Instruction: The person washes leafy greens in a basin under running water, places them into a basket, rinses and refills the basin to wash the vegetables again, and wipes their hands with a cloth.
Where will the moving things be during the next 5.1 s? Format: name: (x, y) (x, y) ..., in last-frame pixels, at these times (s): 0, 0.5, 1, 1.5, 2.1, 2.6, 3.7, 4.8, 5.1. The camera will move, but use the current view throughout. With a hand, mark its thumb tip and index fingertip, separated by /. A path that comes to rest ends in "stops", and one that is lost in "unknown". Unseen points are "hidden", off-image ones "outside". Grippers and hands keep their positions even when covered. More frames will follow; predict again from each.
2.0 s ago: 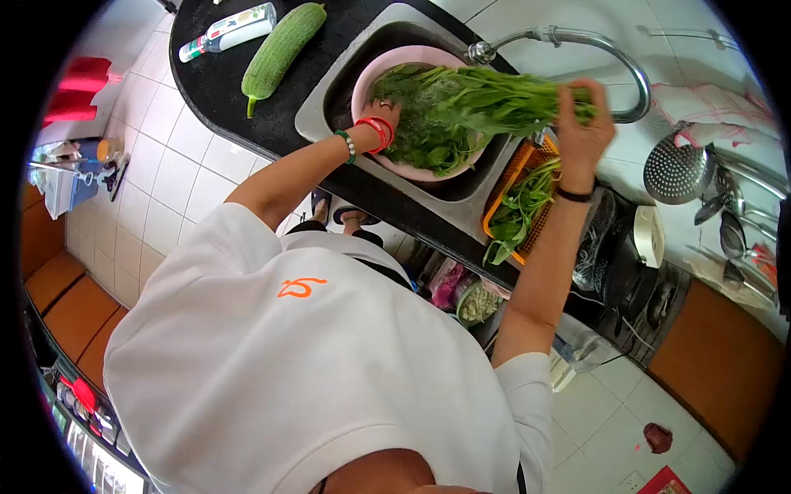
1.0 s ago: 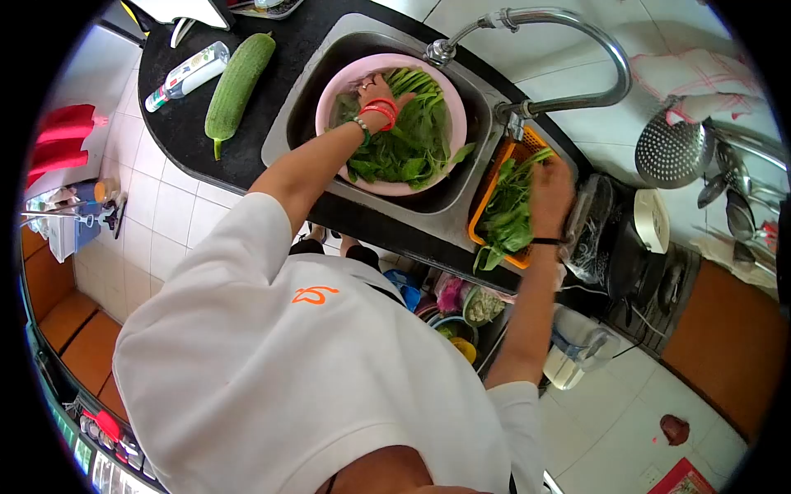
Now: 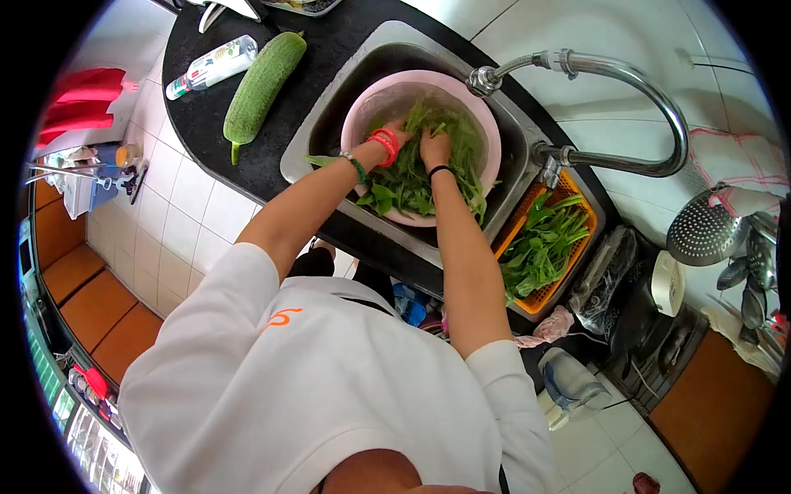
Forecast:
bunch of leafy greens: (426, 161) (441, 158) (434, 153) (433, 147) (612, 246) (541, 252) stops
left hand: (412, 132)/(406, 124) (427, 167)/(422, 135) (393, 179)/(408, 151) (403, 199)/(407, 159) (444, 169)/(461, 157) (397, 189)/(415, 183) (436, 118)/(429, 120) (389, 167)/(401, 133) (385, 183)/(396, 152)
right hand: (423, 126)/(434, 126) (432, 132)/(440, 129) (439, 142)/(443, 150) (433, 148)/(442, 142) (676, 249)/(681, 247) (575, 231)/(593, 226) (433, 120)/(440, 116) (487, 111)/(496, 115) (443, 154)/(453, 153)

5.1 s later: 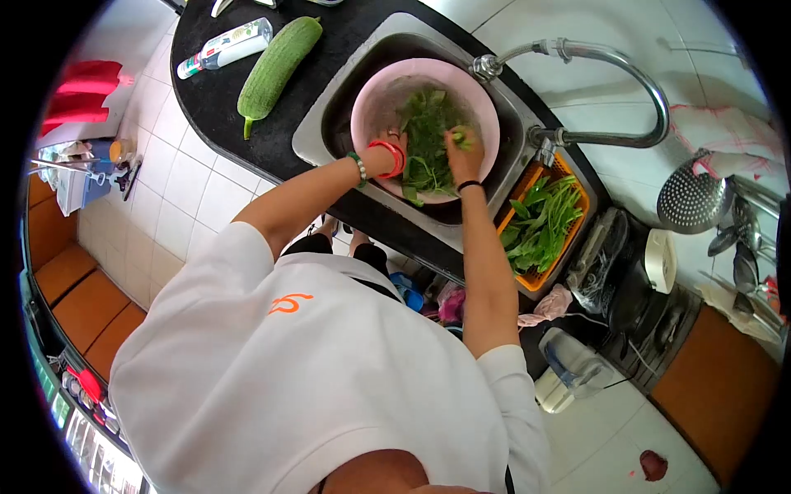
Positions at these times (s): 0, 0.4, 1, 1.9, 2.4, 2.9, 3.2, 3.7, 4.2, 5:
bunch of leafy greens: (433, 138) (575, 167) (539, 224) (539, 224) (539, 224) (539, 224) (539, 224) (539, 224) (539, 224) hidden
bunch of leafy greens: hidden (434, 152) (434, 152) (415, 149) (426, 145) (433, 156) (432, 150) (432, 122) (464, 133) (576, 253)
left hand: (391, 162)/(401, 134) (437, 135)/(431, 109) (398, 130)/(418, 115) (424, 139)/(412, 133) (436, 129)/(427, 129) (432, 152)/(428, 137) (404, 164)/(403, 139) (392, 161)/(391, 147) (347, 128)/(349, 122) (341, 151)/(340, 142)
right hand: (447, 134)/(456, 134) (627, 188)/(630, 186) (563, 198)/(561, 205) (454, 110)/(457, 119) (443, 105)/(449, 111) (440, 125)/(445, 128) (449, 109)/(452, 113) (450, 118)/(460, 108) (496, 121)/(504, 106) (633, 231)/(642, 227)

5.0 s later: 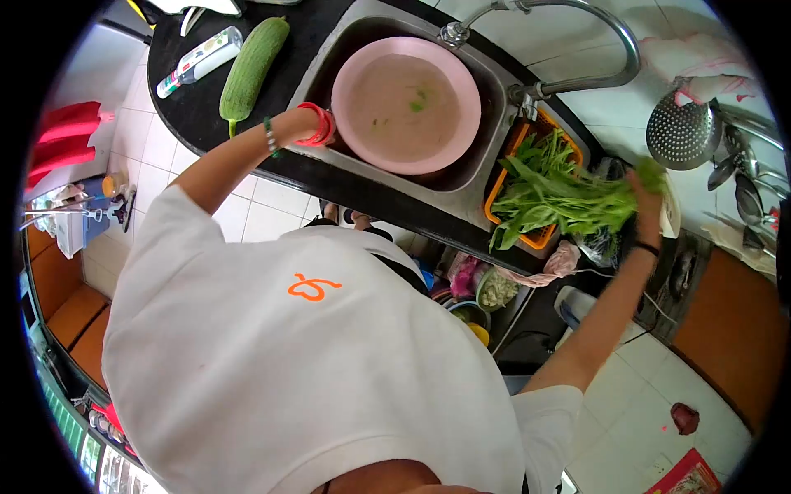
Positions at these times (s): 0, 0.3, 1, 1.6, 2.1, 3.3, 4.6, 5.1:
bunch of leafy greens: (575, 201) (540, 175) (551, 165) stops
left hand: (325, 136)/(324, 128) (374, 89)/(374, 88) (398, 129)/(396, 125) (387, 100)/(382, 103) (379, 154)/(377, 150) (483, 153)/(501, 133) (390, 130)/(394, 97) (377, 108)/(377, 95)
right hand: (628, 171)/(636, 168) (552, 175)/(582, 183) (494, 98)/(478, 105) (436, 91)/(437, 87) (450, 113)/(451, 109) (547, 164)/(560, 151) (462, 124)/(470, 105) (447, 127)/(461, 108)

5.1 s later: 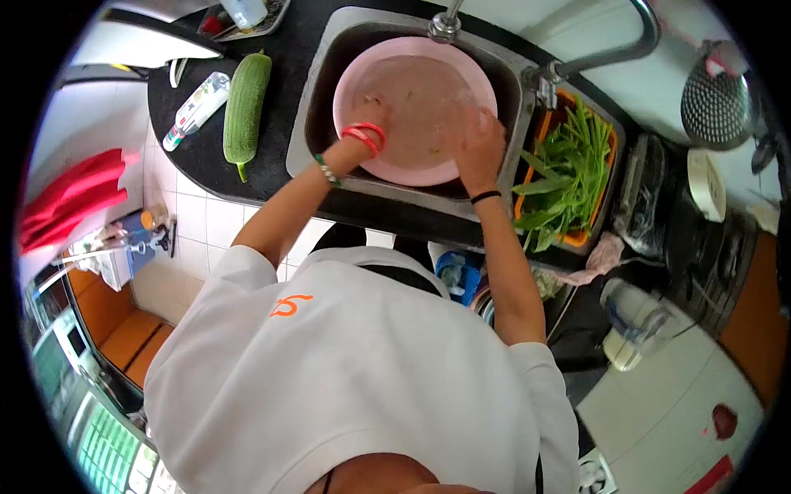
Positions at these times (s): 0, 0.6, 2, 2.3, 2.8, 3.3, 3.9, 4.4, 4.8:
pink plastic basin: (414, 111) (425, 119) (457, 146) (467, 179) (421, 338) (418, 405) (415, 418) (471, 380) (462, 378)
left hand: (384, 120)/(382, 106) (373, 73)/(373, 71) (409, 87)/(407, 101) (418, 95)/(418, 103) (467, 285)/(479, 277) (461, 380)/(468, 376) (468, 372)/(471, 364) (439, 365)/(435, 355) (444, 380)/(444, 371)
right hand: (457, 133)/(468, 109) (475, 155)/(477, 163) (508, 147)/(507, 161) (528, 241)/(524, 249) (407, 389)/(410, 377) (392, 435)/(394, 425) (394, 434)/(394, 428) (478, 392)/(475, 390) (460, 390)/(455, 393)

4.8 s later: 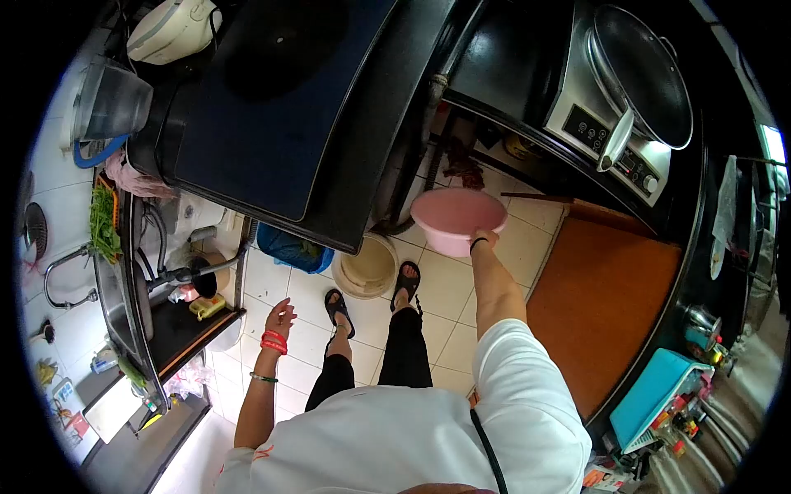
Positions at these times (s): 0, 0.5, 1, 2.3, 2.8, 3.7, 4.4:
pink plastic basin: (459, 220) (467, 213) (384, 286) (115, 323) (115, 312) stops
chrome gooseneck faucet: (47, 279) (47, 279) (47, 279) (47, 279) (54, 284) (60, 269) (60, 269)
left hand: (290, 307)/(289, 299) (298, 333)/(294, 321) (256, 339)/(250, 325) (123, 349)/(122, 348) (125, 339)/(121, 334) (124, 341)/(119, 333) (115, 336)/(115, 334)
right hand: (477, 228)/(493, 234) (491, 198)/(501, 206) (426, 316)/(431, 308) (84, 279)/(82, 272) (69, 318)/(68, 310) (100, 287)/(97, 274) (110, 288)/(110, 280)

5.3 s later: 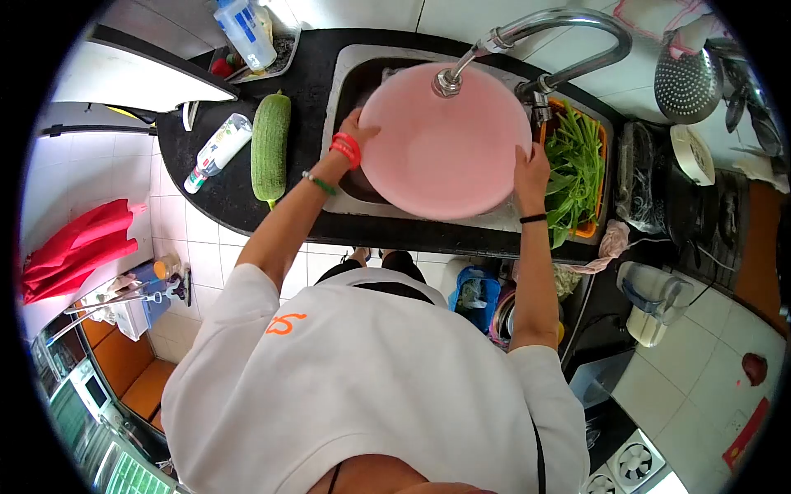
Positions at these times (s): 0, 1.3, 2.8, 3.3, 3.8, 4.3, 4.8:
pink plastic basin: (444, 142) (387, 98) (432, 135) (438, 138) stops
bunch of leafy greens: (575, 170) (575, 170) (575, 170) (573, 175) (577, 176) (605, 176) (414, 153)
left hand: (377, 124)/(369, 107) (353, 126)/(358, 82) (361, 131)/(357, 117) (590, 157)/(559, 133) (602, 151)/(599, 168) (633, 199)/(626, 142) (431, 162)/(444, 118)
right hand: (516, 145)/(526, 142) (445, 141)/(449, 137) (594, 167)/(596, 175) (596, 168)/(592, 179) (605, 169)/(595, 165) (632, 194)/(610, 170) (446, 180)/(445, 174)

